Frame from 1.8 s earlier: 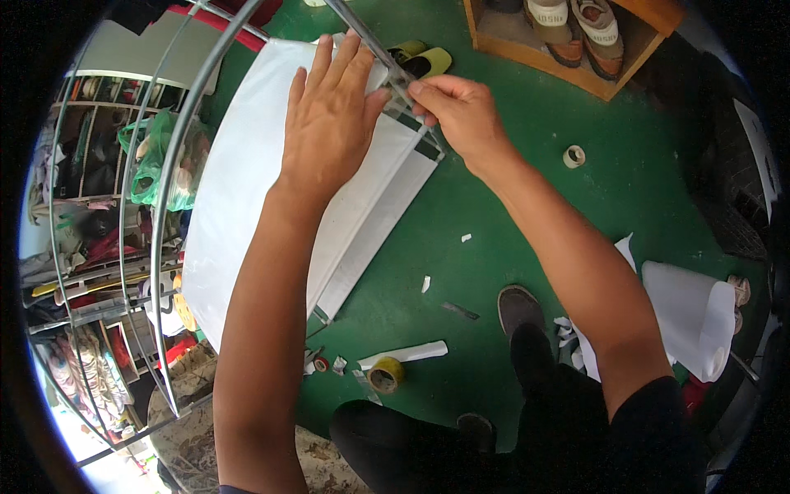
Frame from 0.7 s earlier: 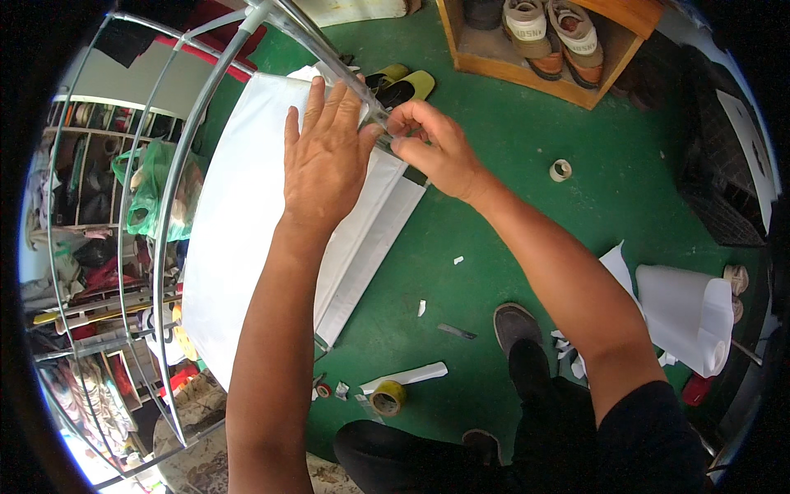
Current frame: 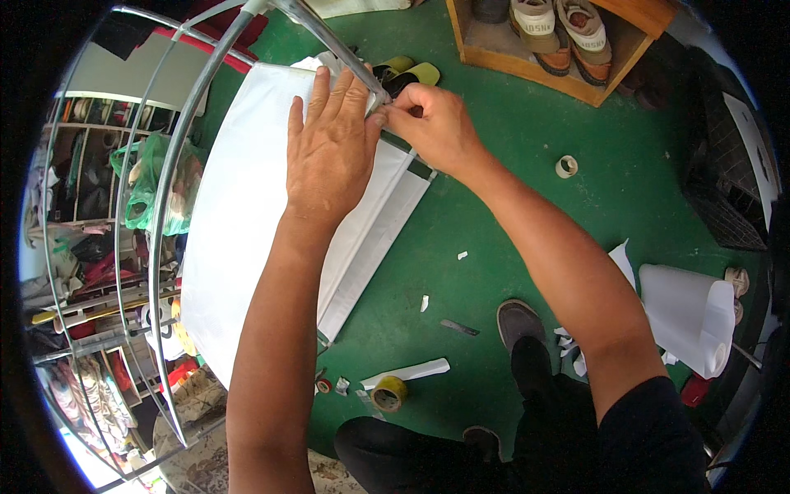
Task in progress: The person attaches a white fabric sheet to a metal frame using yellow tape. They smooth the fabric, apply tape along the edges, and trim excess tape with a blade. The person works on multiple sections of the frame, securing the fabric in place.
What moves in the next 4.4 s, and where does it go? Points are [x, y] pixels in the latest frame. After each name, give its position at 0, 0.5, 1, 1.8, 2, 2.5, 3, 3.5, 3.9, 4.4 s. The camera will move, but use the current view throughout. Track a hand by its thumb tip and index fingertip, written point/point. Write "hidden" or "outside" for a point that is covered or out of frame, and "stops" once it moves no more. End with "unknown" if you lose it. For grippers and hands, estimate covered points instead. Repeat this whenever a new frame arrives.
white fabric sheet: [255, 200] [255, 199] [247, 201] [282, 216] stops
dark metal blade: [459, 327] [459, 327] [459, 327] [453, 322] [451, 317] [450, 322] [442, 287] [410, 165] [406, 160] [423, 225]
left hand: [375, 115]/[366, 69] [367, 116]/[366, 69] [360, 121]/[358, 73] [346, 154]/[320, 95] [315, 204]/[290, 146] [312, 236]/[281, 182] [385, 201]/[378, 191] [368, 128]/[360, 120] [372, 129]/[368, 125] [382, 132]/[377, 124]
right hand: [382, 116]/[398, 116] [380, 112]/[399, 103] [423, 144]/[440, 135] [466, 317]/[467, 314] [467, 319]/[469, 315] [465, 317]/[467, 314] [454, 261]/[456, 258] [417, 140]/[422, 136] [412, 139]/[418, 135] [445, 220]/[450, 216]

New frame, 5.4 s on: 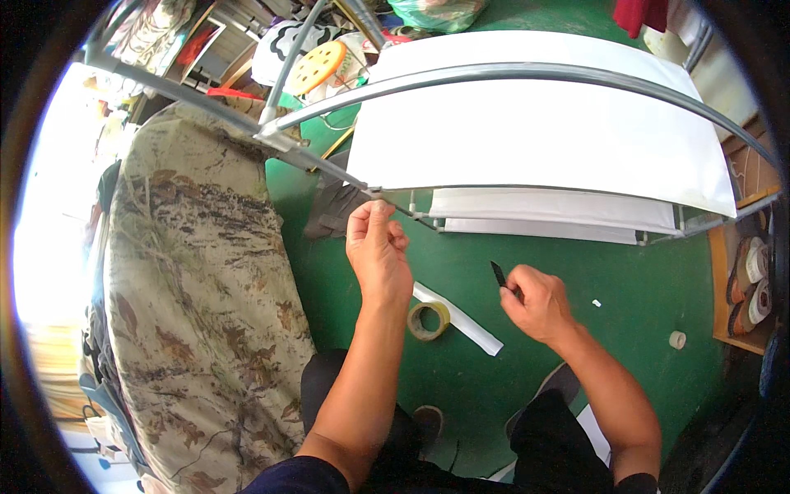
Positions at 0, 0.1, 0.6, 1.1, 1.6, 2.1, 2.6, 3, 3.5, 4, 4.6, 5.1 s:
dark metal blade: [499, 275] [476, 265] [433, 239] [415, 230] [399, 221] [395, 218] [391, 226] [409, 246] [436, 307] stops
left hand: [379, 202]/[379, 206] [377, 205]/[374, 208] [374, 178]/[361, 180] [374, 209]/[355, 203] [385, 215]/[382, 213] [379, 212]/[379, 212] [377, 212]/[378, 211] [374, 213]/[374, 211] [381, 198]/[369, 192] [381, 206]/[374, 206] [373, 206]/[374, 208] [378, 205]/[371, 198]
right hand: [505, 291]/[517, 289] [483, 282]/[496, 280] [447, 261]/[459, 261] [427, 253]/[437, 251] [408, 247]/[421, 243] [399, 247]/[413, 246] [388, 243]/[400, 250] [410, 271]/[422, 272] [458, 188]/[451, 194] [443, 185]/[442, 174] [446, 176]/[443, 165] [416, 188]/[409, 172]

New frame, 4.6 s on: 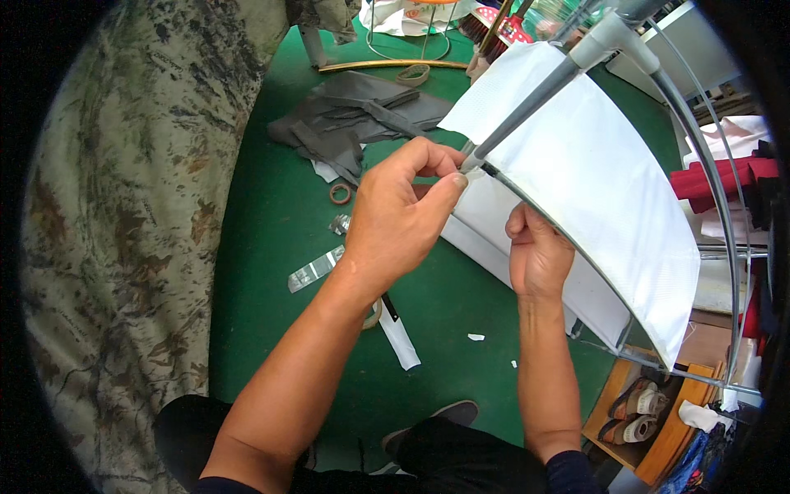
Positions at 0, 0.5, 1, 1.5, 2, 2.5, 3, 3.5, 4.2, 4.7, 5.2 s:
left hand: [459, 178]/[451, 178] [460, 180]/[453, 164] [480, 168]/[466, 158] [478, 171]/[465, 159] [473, 179]/[459, 163] [466, 179]/[453, 176] [467, 177]/[453, 171] [450, 216]/[439, 208] [499, 205]/[501, 206] [498, 199]/[500, 202] [483, 196]/[479, 193]
right hand: [531, 204]/[534, 191] [520, 199]/[514, 174] [504, 186]/[515, 180] [502, 196]/[506, 182] [490, 204]/[488, 191] [500, 209]/[485, 200] [497, 232]/[488, 207] [542, 247]/[544, 228] [537, 244]/[531, 239] [542, 240]/[545, 235] [533, 225]/[536, 225]

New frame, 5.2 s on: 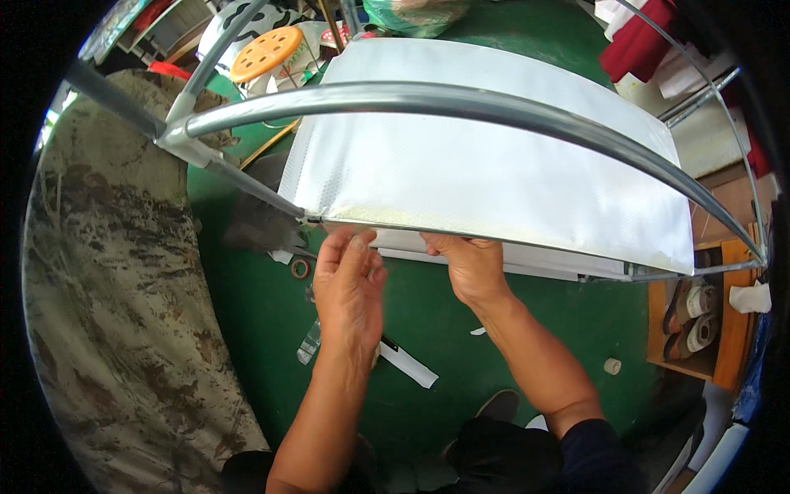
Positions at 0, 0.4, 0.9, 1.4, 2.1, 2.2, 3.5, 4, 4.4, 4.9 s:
left hand: [359, 236]/[358, 232] [433, 236]/[490, 164] [427, 231]/[489, 163] [409, 215]/[483, 169] [542, 224]/[603, 202] [541, 216]/[597, 201] [550, 213]/[596, 192] [541, 202]/[594, 192] [545, 203]/[593, 194] [531, 197]/[591, 191]
right hand: [424, 230]/[427, 228] [417, 228]/[413, 218] [518, 260]/[510, 236] [542, 232]/[532, 226] [533, 226]/[526, 226] [533, 223]/[527, 224] [579, 237]/[567, 242] [629, 238]/[615, 239] [651, 238]/[642, 246] [672, 254]/[663, 256]

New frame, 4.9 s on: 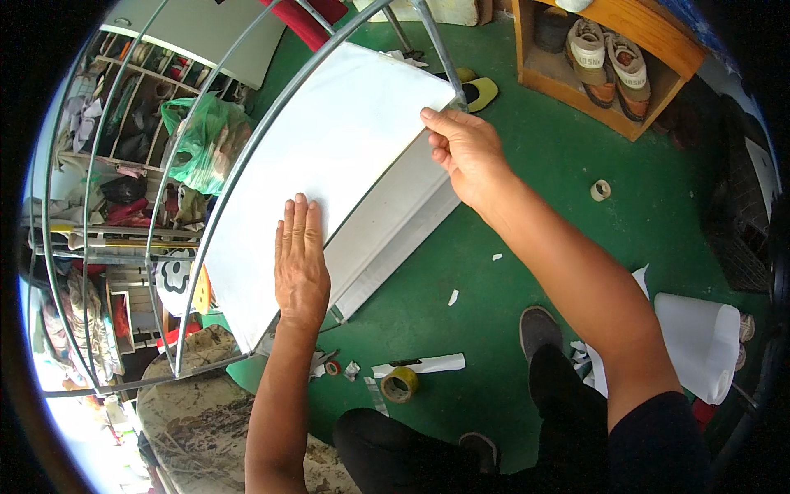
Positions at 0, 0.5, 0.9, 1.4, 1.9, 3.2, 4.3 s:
white fabric sheet: [309, 175] [311, 185] [298, 208] [295, 212] [296, 213] [322, 195] [319, 197]
left hand: [299, 249]/[311, 202] [302, 244]/[315, 201] [328, 243]/[316, 203] [282, 299]/[297, 294] [262, 326]/[269, 323] [249, 347]/[256, 351] [258, 334]/[261, 325]
right hand: [423, 112]/[428, 120] [437, 97]/[443, 100] [421, 120]/[423, 122] [393, 148]/[399, 153] [396, 149]/[399, 151] [440, 102]/[439, 98] [427, 119]/[429, 112]

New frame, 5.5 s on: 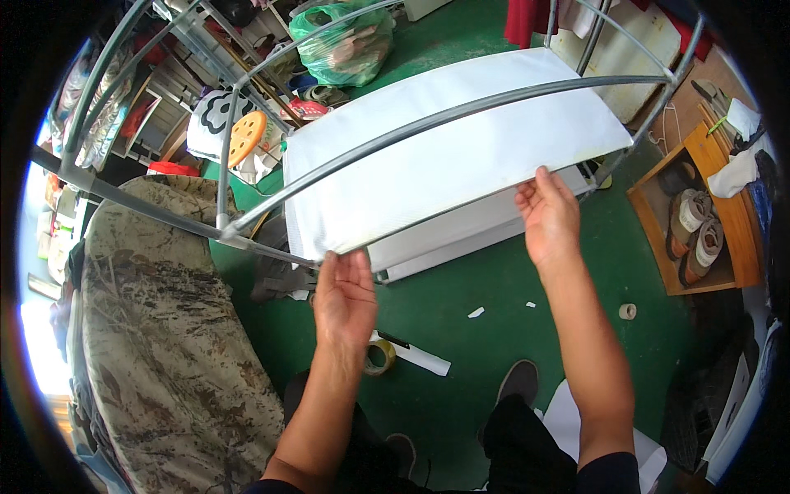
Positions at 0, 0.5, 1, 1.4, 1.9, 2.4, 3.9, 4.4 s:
grey metal tube rack: [413, 142] [432, 145] [376, 148] [364, 135] [431, 142] [470, 156] [548, 145] [545, 128]
white fabric sheet: [444, 154] [458, 159] [446, 162] [425, 148] [473, 151] [493, 177] [482, 181] [471, 172]
dark metal blade: [394, 340] [394, 340] [394, 340] [394, 340] [394, 340] [394, 340] hidden [450, 335]
left hand: [332, 255]/[340, 249] [402, 292]/[414, 284] [236, 267]/[231, 253] [261, 233]/[242, 215] [328, 230]/[323, 205] [382, 243]/[375, 232] [386, 256]/[387, 242] [405, 240]/[405, 243]
right hand: [543, 168]/[535, 171] [518, 185]/[502, 190] [473, 192]/[460, 206] [464, 180]/[454, 196] [550, 152]/[543, 167] [559, 275]/[554, 276] [403, 336]/[406, 332] [470, 357]/[478, 348]

